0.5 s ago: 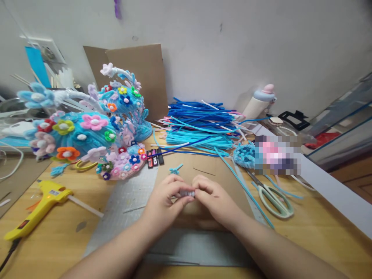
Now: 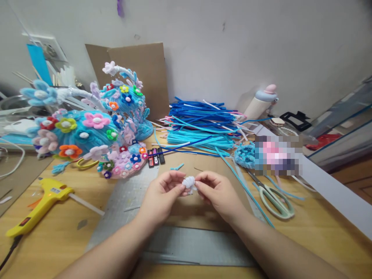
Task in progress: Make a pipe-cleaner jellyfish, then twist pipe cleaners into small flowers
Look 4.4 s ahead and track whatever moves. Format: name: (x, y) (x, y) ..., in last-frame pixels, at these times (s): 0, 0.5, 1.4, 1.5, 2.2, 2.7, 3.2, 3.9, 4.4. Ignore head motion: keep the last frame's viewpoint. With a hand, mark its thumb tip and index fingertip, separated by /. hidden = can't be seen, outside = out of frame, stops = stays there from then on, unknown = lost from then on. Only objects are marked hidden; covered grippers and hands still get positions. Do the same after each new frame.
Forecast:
small woven white pipe-cleaner piece: (189, 184) (191, 190) (196, 202) (194, 200) (183, 185) (185, 187) (185, 189) (184, 189) (184, 192)
left hand: (191, 185)/(186, 177) (191, 187)/(192, 185) (192, 205)/(194, 200) (190, 204)/(192, 198) (182, 190)/(179, 187) (195, 193)/(191, 191) (192, 189)/(188, 192) (195, 191)/(192, 194) (192, 193)/(187, 197)
right hand: (193, 182)/(194, 185) (194, 185)/(196, 187) (197, 182)/(199, 188) (197, 179)/(196, 187) (190, 187)/(192, 196) (187, 194)/(193, 206) (200, 187)/(204, 194) (199, 179)/(196, 186) (199, 182)/(202, 186)

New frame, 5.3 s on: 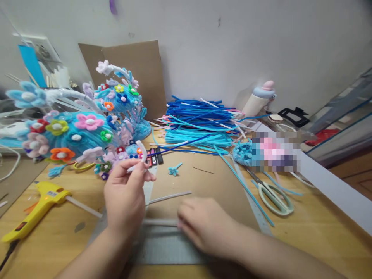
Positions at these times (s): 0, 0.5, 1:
small woven white pipe-cleaner piece: (137, 159) (179, 187) (185, 195)
short white pipe cleaner: (163, 222) (193, 187) (197, 202)
left hand: (144, 162)/(141, 162) (186, 191)/(182, 187) (188, 199)/(189, 198)
right hand: (179, 224)/(183, 223) (195, 171)/(192, 177) (185, 190)/(189, 204)

